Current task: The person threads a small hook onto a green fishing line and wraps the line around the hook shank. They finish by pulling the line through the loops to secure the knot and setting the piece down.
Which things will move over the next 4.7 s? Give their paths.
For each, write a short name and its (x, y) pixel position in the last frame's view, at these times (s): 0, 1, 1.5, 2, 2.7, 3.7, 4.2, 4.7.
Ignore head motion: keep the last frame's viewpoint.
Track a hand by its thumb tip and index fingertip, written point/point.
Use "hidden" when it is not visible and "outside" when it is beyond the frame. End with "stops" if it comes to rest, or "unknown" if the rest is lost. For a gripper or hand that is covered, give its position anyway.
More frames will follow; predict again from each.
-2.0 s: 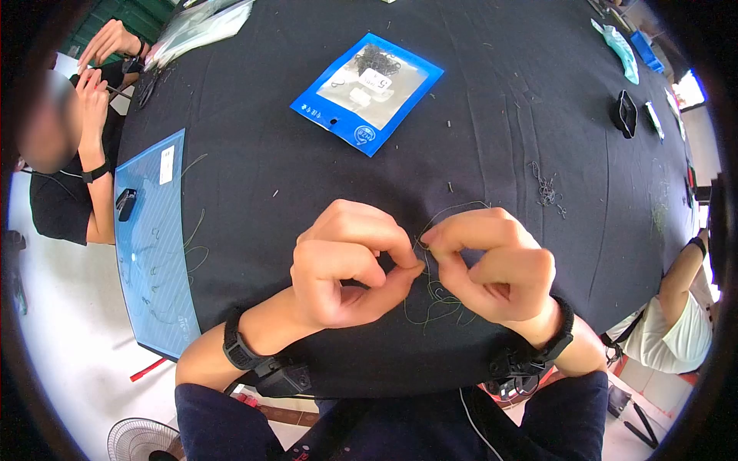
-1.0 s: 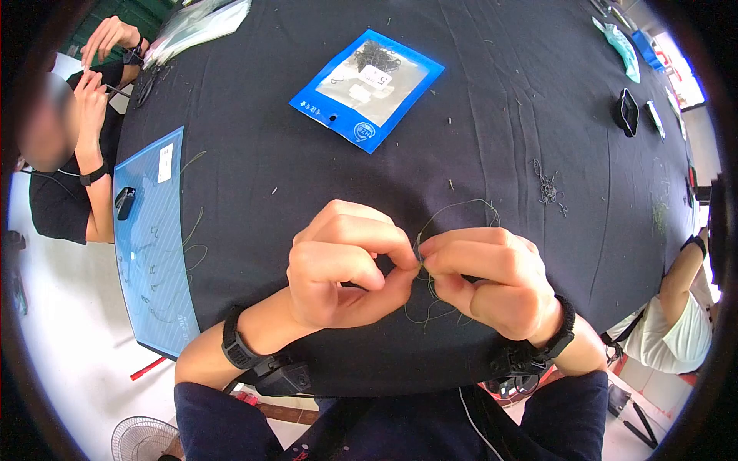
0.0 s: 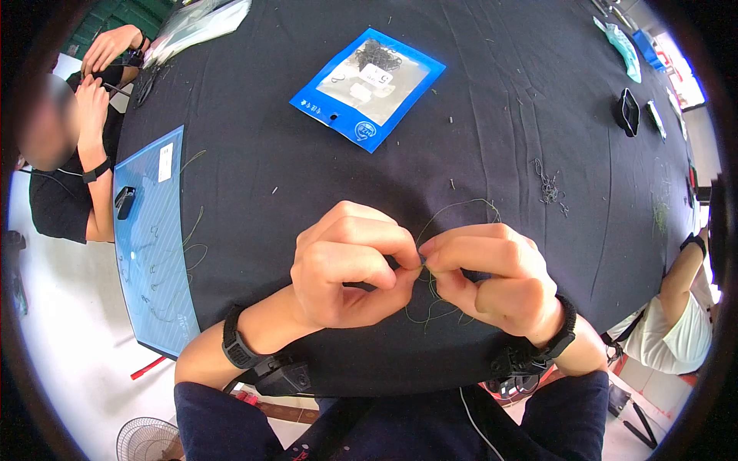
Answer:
left hand: (410, 266)/(385, 287) (415, 253)/(377, 265) (414, 253)/(383, 257) (408, 252)/(381, 237) (403, 251)/(378, 227) (411, 252)/(378, 249) (409, 253)/(383, 246) (412, 251)/(377, 255)
right hand: (431, 271)/(464, 278) (427, 250)/(475, 225) (428, 245)/(475, 226) (427, 245)/(474, 236) (427, 244)/(476, 241) (426, 244)/(459, 256) (424, 248)/(456, 257) (425, 253)/(457, 259)

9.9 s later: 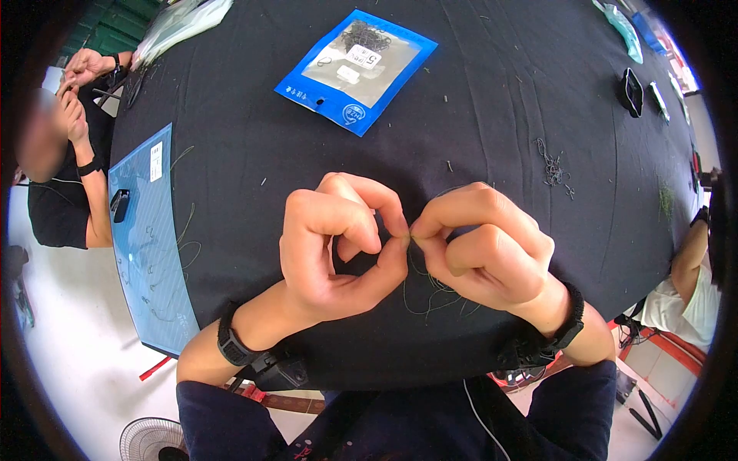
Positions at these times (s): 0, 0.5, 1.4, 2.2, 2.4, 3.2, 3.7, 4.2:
green fishing line: (432, 278) (432, 276) (431, 276) (431, 279) (431, 293) (431, 279) stops
right hand: (423, 247)/(452, 250) (424, 245)/(454, 249) (425, 244)/(451, 245) (424, 248)/(449, 247) (424, 251)/(449, 247) (429, 233)/(437, 225) (439, 238)/(445, 226) (432, 221)/(424, 220)

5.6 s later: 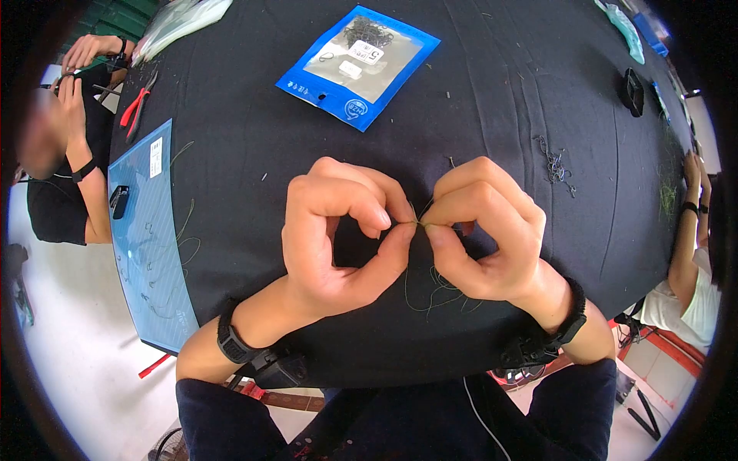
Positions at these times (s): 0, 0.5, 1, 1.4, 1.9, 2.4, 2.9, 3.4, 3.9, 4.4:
left hand: (406, 227)/(377, 214) (404, 229)/(387, 232) (402, 225)/(385, 225) (403, 227)/(385, 222) (406, 217)/(362, 221) (407, 218)/(353, 228) (407, 220)/(362, 235) (406, 219)/(366, 224) (404, 217)/(362, 221) (404, 216)/(364, 234)
right hand: (437, 225)/(443, 222) (437, 224)/(442, 221) (435, 226)/(434, 218) (437, 229)/(433, 219) (427, 224)/(430, 216) (433, 221)/(434, 215) (435, 215)/(435, 209) (437, 212)/(428, 210) (430, 218)/(432, 213) (430, 219)/(443, 211)

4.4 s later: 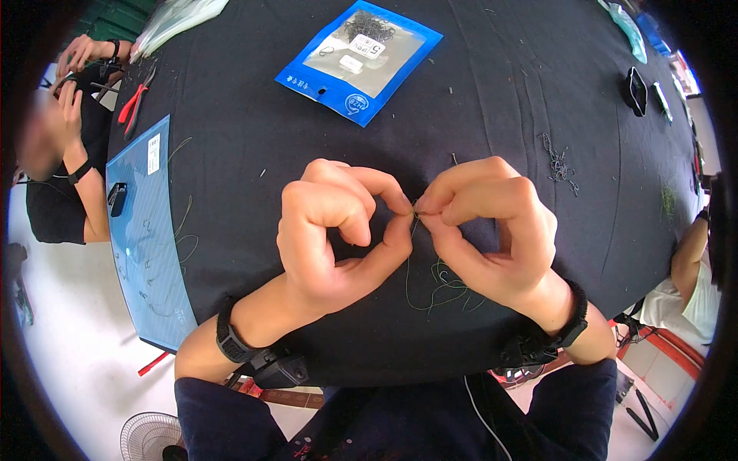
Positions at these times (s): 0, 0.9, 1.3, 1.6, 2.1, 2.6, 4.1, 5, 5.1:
right hand: (433, 216)/(448, 208) (430, 218)/(453, 218) (430, 220)/(454, 222) (430, 220)/(457, 221) (429, 216)/(463, 225) (428, 221)/(460, 228) (437, 214)/(452, 217) (439, 213)/(437, 204) (440, 213)/(437, 203)

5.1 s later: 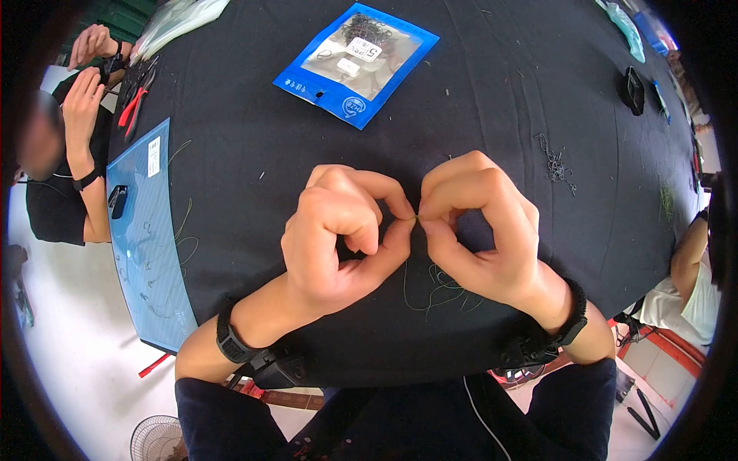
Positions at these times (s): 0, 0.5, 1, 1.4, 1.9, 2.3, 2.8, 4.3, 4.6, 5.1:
left hand: (407, 215)/(373, 237) (405, 214)/(370, 236) (404, 214)/(370, 236) (398, 215)/(367, 231) (407, 216)/(361, 228) (406, 219)/(363, 225) (398, 218)/(354, 212) (403, 211)/(364, 212) (394, 198)/(379, 201) (392, 204)/(366, 198)
right hand: (436, 214)/(432, 203) (445, 201)/(443, 186) (443, 191)/(445, 179) (452, 185)/(445, 180) (412, 220)/(412, 204) (417, 215)/(419, 202) (418, 212)/(417, 201) (431, 198)/(441, 191) (427, 207)/(434, 200) (426, 211)/(435, 205)

